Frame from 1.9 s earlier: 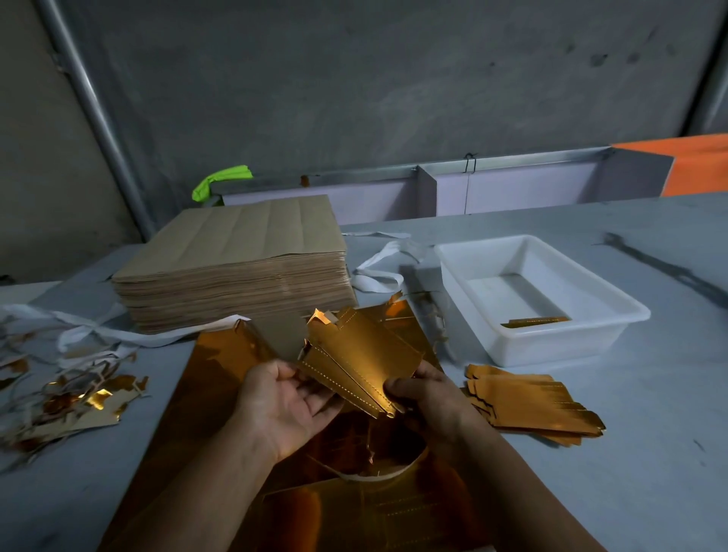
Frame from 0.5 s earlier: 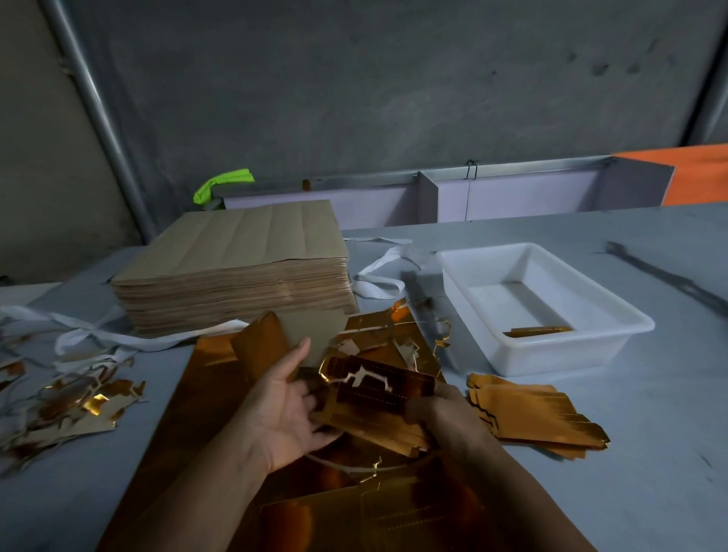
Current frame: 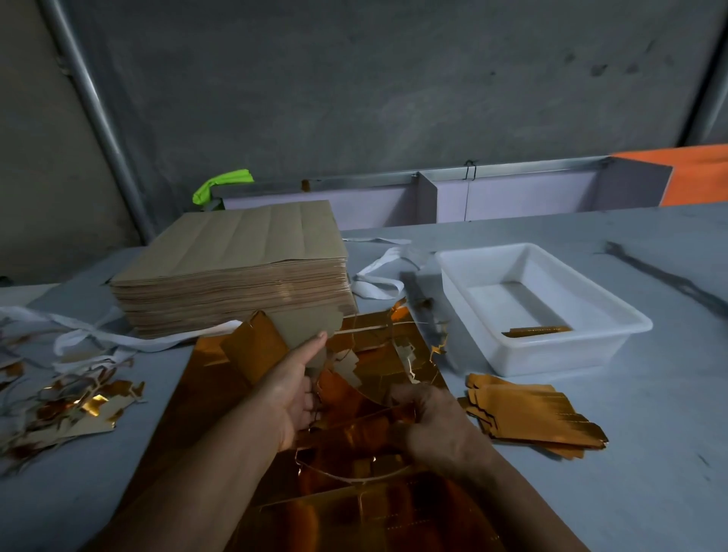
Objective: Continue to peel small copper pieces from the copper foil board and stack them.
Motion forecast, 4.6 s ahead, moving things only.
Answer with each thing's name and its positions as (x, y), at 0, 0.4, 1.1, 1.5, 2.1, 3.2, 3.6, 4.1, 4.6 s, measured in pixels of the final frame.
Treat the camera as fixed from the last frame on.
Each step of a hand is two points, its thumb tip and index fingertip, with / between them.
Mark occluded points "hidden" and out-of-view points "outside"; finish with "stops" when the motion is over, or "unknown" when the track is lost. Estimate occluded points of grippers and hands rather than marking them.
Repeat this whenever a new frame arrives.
bunch of copper foil pieces: (355, 415) (358, 413) (406, 355) (395, 356) (357, 357) (339, 364) (344, 382) (355, 443) (352, 399)
left hand: (332, 331)/(347, 375) (335, 341)/(347, 389) (345, 385)/(351, 393) (360, 408)/(368, 440) (244, 367)/(246, 395) (310, 339)/(301, 331) (324, 374)/(316, 361) (333, 404)/(340, 384) (323, 382)/(321, 363)
right hand: (376, 425)/(360, 410) (384, 419)/(371, 404) (423, 389)/(415, 373) (406, 371)/(400, 374) (376, 371)/(378, 374) (363, 375)/(361, 383) (360, 369)/(362, 393) (348, 344)/(349, 368) (375, 333)/(371, 366)

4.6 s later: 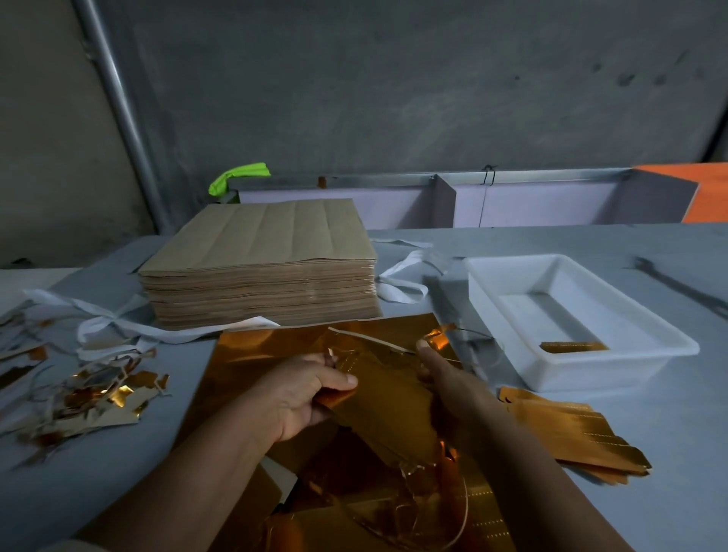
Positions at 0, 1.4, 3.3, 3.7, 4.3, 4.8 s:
bunch of copper foil pieces: (387, 407) (359, 363) hidden (573, 436) stops
bunch of copper foil pieces: hidden hidden hidden hidden (350, 357) (356, 326)
copper foil scrap strips: (381, 341) (381, 341) (381, 341) (381, 341) (381, 341) (405, 339)
left hand: (359, 388)/(355, 367) (336, 351)/(326, 337) unknown
right hand: (414, 340)/(404, 373) (395, 393)/(393, 379) unknown

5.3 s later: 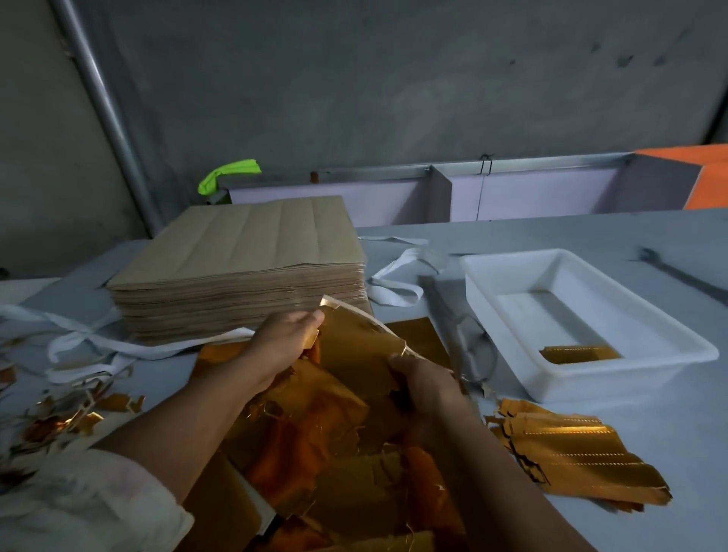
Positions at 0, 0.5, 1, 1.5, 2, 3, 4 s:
bunch of copper foil pieces: (358, 347) (346, 370) (345, 378) (357, 384) (362, 374) (362, 371) (344, 403)
small bunch of copper foil pieces: (313, 404) (313, 404) (313, 404) (313, 404) (313, 404) (298, 456) (270, 482)
copper foil scrap strips: (384, 328) (374, 340) (368, 352) (396, 362) (386, 351) hidden (391, 367)
left hand: (319, 308)/(323, 310) (298, 308)/(310, 327) (318, 323)/(316, 323) (310, 353)/(311, 364) (300, 359)/(304, 361) (263, 425)/(295, 372) (310, 374)/(310, 377)
right hand: (386, 359)/(386, 371) (388, 382)/(382, 387) (378, 402)/(381, 385) (390, 400)/(388, 384) (396, 403)/(389, 381) (398, 392)/(394, 378) (369, 418)/(364, 404)

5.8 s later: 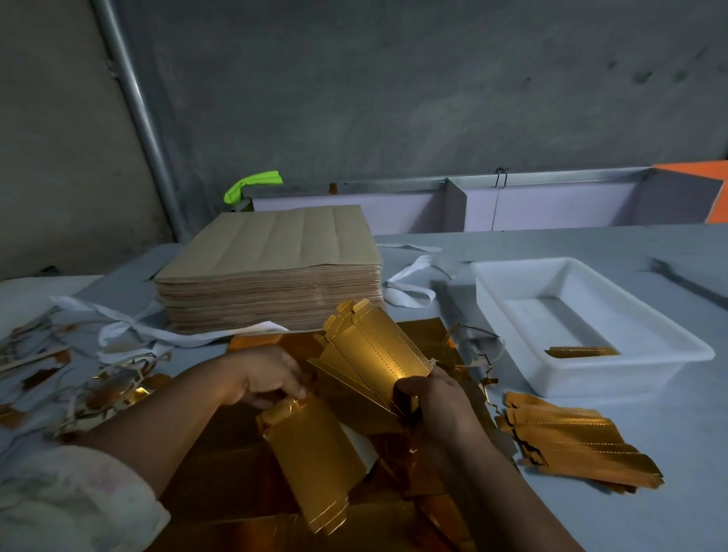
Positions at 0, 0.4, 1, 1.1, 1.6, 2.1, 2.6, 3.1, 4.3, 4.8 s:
bunch of copper foil pieces: (373, 355) (360, 369) (399, 360) (398, 362) (399, 365) (402, 368) (400, 360) (368, 398) (393, 381) (406, 372)
small bunch of copper foil pieces: hidden (346, 395) (363, 407) (363, 410) (363, 410) (336, 414) (324, 406) (306, 398) hidden hidden
right hand: (395, 391)/(398, 380) (395, 394)/(398, 387) (424, 389)/(428, 380) (424, 389)/(428, 381) (425, 392)/(428, 379) (426, 396)/(429, 379) (424, 394)/(424, 377) (393, 401)/(396, 383) (428, 395)/(431, 379) (435, 389)/(444, 378)

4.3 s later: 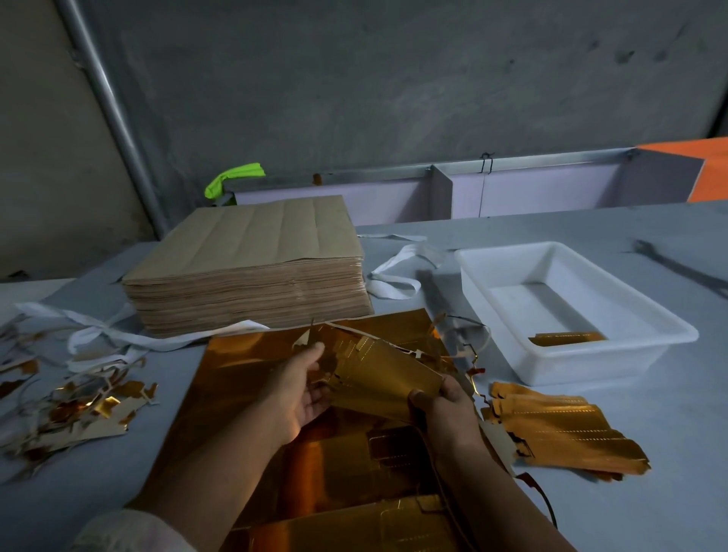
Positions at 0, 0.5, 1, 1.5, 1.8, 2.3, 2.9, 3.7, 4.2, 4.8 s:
bunch of copper foil pieces: (375, 378) (389, 367) (400, 361) (398, 361) (377, 386) (371, 368) (396, 386) (365, 372) (369, 371) (363, 353)
left hand: (323, 352)/(328, 367) (322, 383)/(320, 369) (312, 389)/(311, 374) (307, 372)/(296, 345) (343, 321)/(322, 307) (327, 354)/(311, 323) (374, 387)/(367, 374) (335, 361)/(327, 355) (326, 348)/(351, 361) (336, 354)/(342, 361)
right hand: (411, 390)/(415, 373) (419, 384)/(428, 372) (422, 380)/(431, 377) (422, 376)/(428, 370) (407, 383)/(406, 373) (434, 361)/(415, 370) (429, 360)/(410, 367) (418, 386)/(420, 365) (423, 381)/(423, 365) (429, 364)/(417, 368)

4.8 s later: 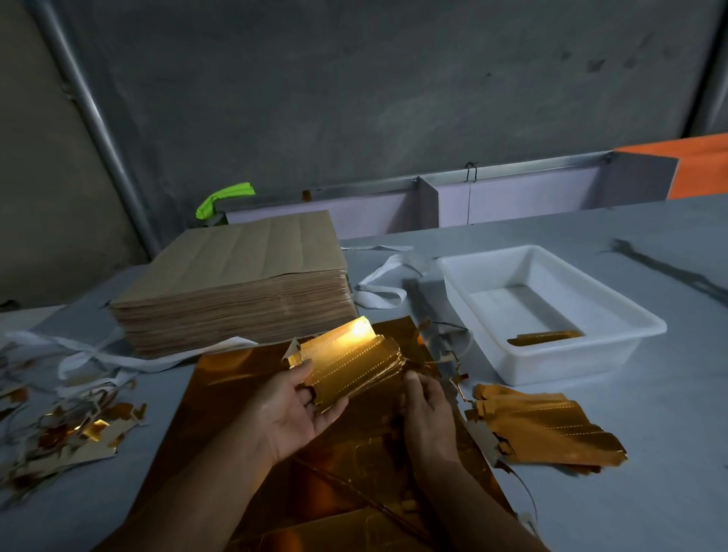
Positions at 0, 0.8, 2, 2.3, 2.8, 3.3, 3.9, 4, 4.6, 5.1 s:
bunch of copper foil pieces: (347, 362) (366, 373) (493, 375) (542, 404) (575, 430) (589, 436) stops
copper foil scrap strips: (344, 343) (344, 343) (344, 343) (344, 343) (344, 343) (344, 343) (344, 343) (344, 343) (363, 353) (345, 346)
left hand: (320, 365)/(327, 371) (329, 359)/(354, 381) (465, 367)/(464, 361) (510, 386)/(503, 381) (541, 409)/(533, 408) (409, 340)/(411, 337) (284, 362)/(282, 349) (285, 370)/(274, 355) (310, 386)/(294, 363) (318, 371)/(320, 355)
right hand: (411, 370)/(400, 375) (392, 380)/(380, 394) unknown

